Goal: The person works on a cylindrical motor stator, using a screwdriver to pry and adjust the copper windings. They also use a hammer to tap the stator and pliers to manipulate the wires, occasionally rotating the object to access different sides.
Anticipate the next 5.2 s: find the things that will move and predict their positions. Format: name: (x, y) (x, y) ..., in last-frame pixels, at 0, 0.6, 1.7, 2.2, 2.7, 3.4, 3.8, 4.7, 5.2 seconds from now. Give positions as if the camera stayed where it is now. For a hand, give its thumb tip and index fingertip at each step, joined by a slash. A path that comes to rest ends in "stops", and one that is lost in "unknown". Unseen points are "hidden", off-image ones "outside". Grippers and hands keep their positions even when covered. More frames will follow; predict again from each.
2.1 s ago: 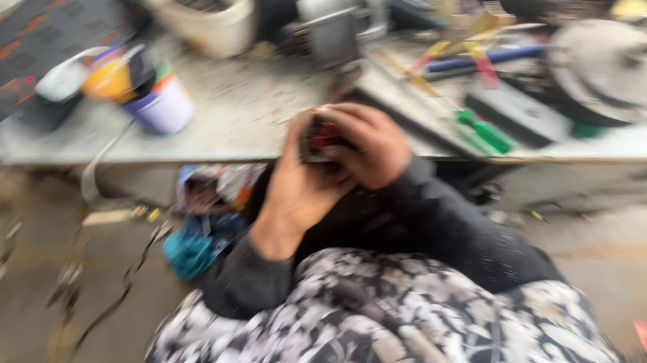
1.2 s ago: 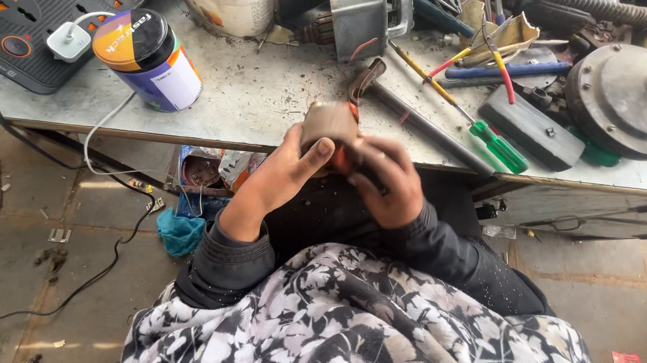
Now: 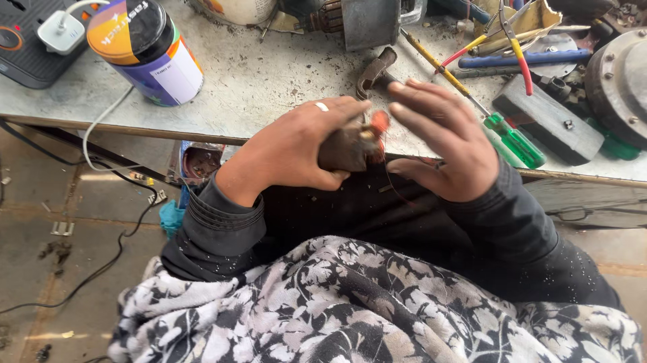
motor stator with copper windings: (353, 144) (359, 134) (359, 150) (353, 139) (352, 118) (324, 93) stops
left hand: (342, 176)/(369, 99) (364, 165)/(355, 104) (352, 173)/(374, 121) (349, 169)/(378, 85) (358, 154)/(332, 85) (328, 116)/(301, 68) (327, 122)/(307, 70) (315, 140)/(311, 74) (317, 146)/(303, 70)
right hand: (396, 166)/(399, 110) (478, 175)/(472, 112) (397, 157)/(375, 144) (389, 157)/(368, 141) (407, 140)/(388, 102) (349, 119)/(352, 86) (343, 124)/(352, 75) (354, 133)/(362, 87) (329, 146)/(354, 62)

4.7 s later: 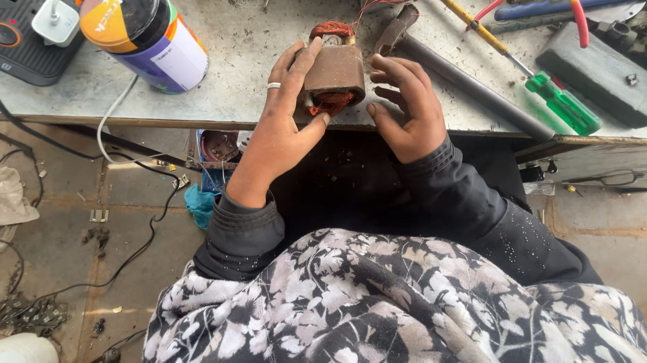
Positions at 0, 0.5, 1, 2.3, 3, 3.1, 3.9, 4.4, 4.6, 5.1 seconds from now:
motor stator with copper windings: (335, 70) (337, 69) (336, 71) (345, 70) (338, 87) (340, 85) (334, 90) (334, 76) (332, 77) (329, 72)
claw hammer with dark handle: (460, 78) (460, 78) (460, 78) (436, 116) (418, 124) (444, 114) (410, 118) (468, 64) (487, 57) (504, 66)
left hand: (328, 119)/(317, 44) (330, 126)/(307, 40) (333, 123)/(304, 40) (343, 36)/(353, 28) (331, 43)/(349, 44) (332, 51)/(347, 47) (330, 49)/(346, 56) (331, 48)/(338, 23) (342, 78)/(307, 34) (339, 106)/(325, 47)
right hand: (372, 108)/(377, 52) (344, 124)/(366, 23) (338, 122)/(359, 32) (444, 161)/(463, 103) (431, 152)/(428, 100) (434, 152)/(436, 95) (418, 159)/(416, 107) (478, 104)/(466, 62) (489, 69)/(471, 38) (355, 94)/(344, 21)

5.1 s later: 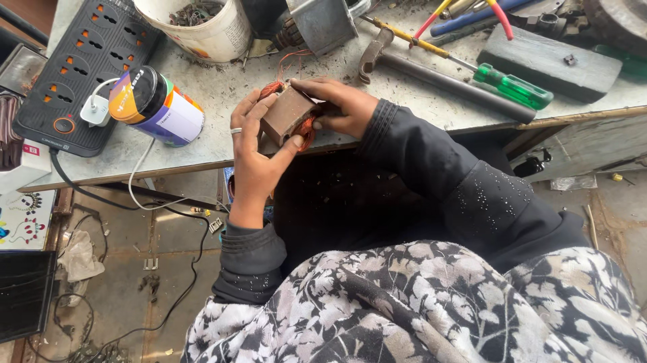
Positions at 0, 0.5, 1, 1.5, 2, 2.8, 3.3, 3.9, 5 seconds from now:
left hand: (300, 139)/(274, 98) (297, 131)/(262, 100) (294, 136)/(256, 100) (297, 131)/(256, 100) (297, 127)/(253, 100) (293, 127)/(248, 91) (298, 125)/(252, 89) (297, 126)/(257, 92) (326, 136)/(285, 100)
right hand: (316, 127)/(292, 76) (305, 130)/(289, 82) (310, 132)/(289, 81) (304, 126)/(290, 79) (305, 122)/(290, 80) (313, 119)/(296, 70) (312, 117)/(297, 70) (313, 119)/(297, 72) (430, 92)/(429, 63)

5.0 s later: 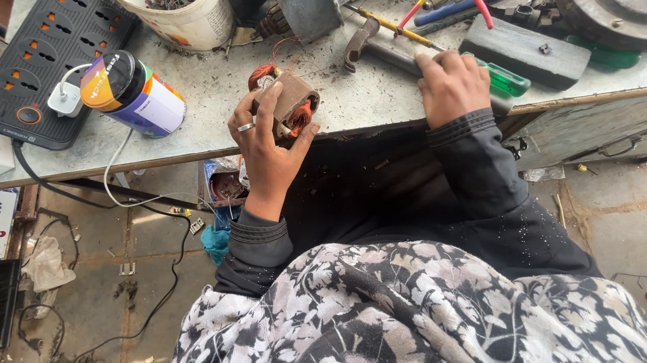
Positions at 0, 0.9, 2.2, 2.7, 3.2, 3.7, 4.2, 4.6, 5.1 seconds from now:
pliers with red and yellow handles: (452, 6) outside (413, 23) (334, 136) (343, 139) (345, 156) (344, 141) (337, 142) (347, 142)
left hand: (319, 126)/(278, 88) (309, 120)/(275, 88) (337, 146)/(318, 113) (359, 199)/(348, 170) (325, 173)/(333, 195) (330, 192)/(320, 187) (299, 113)/(282, 78) (296, 111)/(280, 81) (291, 117)/(281, 86)
right hand: (422, 84)/(420, 55) (433, 58)/(434, 38) (460, 71)/(456, 37) (380, 146)/(363, 129) (373, 164)/(341, 151) (347, 182)/(334, 151) (342, 163)/(331, 146) (335, 166)/(328, 145) (345, 161)/(334, 158)

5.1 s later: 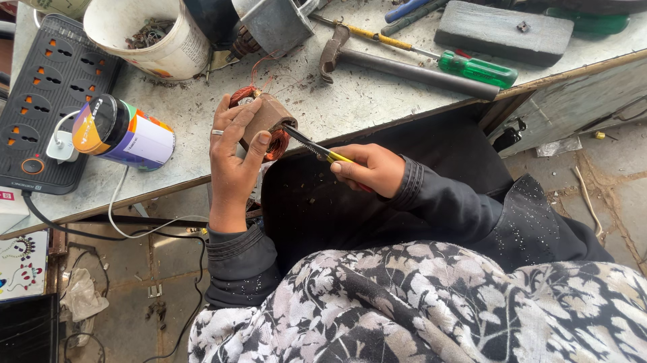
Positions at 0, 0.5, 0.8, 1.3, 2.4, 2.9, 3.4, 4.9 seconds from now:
pliers with red and yellow handles: (323, 152) (317, 158) (321, 150) (327, 154) (321, 147) (322, 150) (331, 164) (397, 1)
left hand: (271, 134)/(258, 105) (270, 136)/(257, 106) (269, 134)/(257, 107) (281, 136)/(257, 107) (285, 136)/(259, 108) (283, 138)/(263, 108) (282, 136)/(260, 103) (272, 138)/(235, 113)
right hand: (333, 167)/(324, 166) (339, 158)/(311, 173) (336, 173)/(326, 147) (348, 182)/(332, 128) (343, 172)/(330, 127) (337, 167)/(322, 135) (371, 181)/(345, 128) (285, 136)/(259, 86)

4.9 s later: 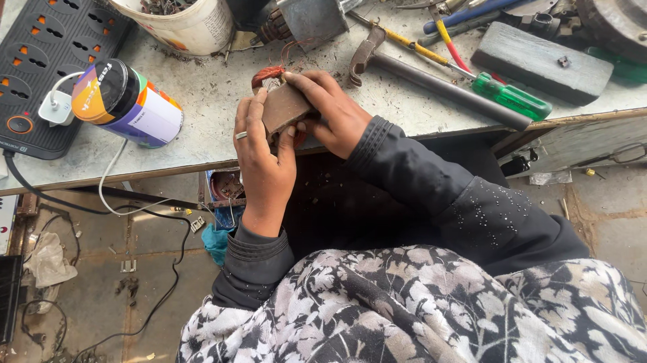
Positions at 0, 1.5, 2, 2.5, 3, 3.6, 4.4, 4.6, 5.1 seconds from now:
motor stator with copper windings: (283, 106) (272, 103) (276, 104) (270, 99) (278, 102) (271, 108) (272, 113) (266, 109) (284, 92)
screwdriver with green handle and yellow shaft: (452, 67) (452, 67) (452, 67) (452, 67) (457, 56) (459, 55) (417, 133) (384, 113) (374, 128)
left hand: (292, 127)/(259, 95) (288, 120)/(242, 88) (289, 121)/(247, 90) (286, 121)/(242, 79) (305, 129)/(253, 84) (300, 133)/(245, 81) (309, 133)/(234, 93) (304, 126)/(240, 91) (326, 122)/(247, 88)
right hand: (303, 127)/(287, 70) (299, 118)/(285, 67) (303, 116)/(288, 66) (309, 165)/(297, 118) (475, 75)/(474, 60) (503, 74)/(500, 67) (494, 167)/(441, 128) (466, 171)/(436, 131) (385, 174)/(379, 131)

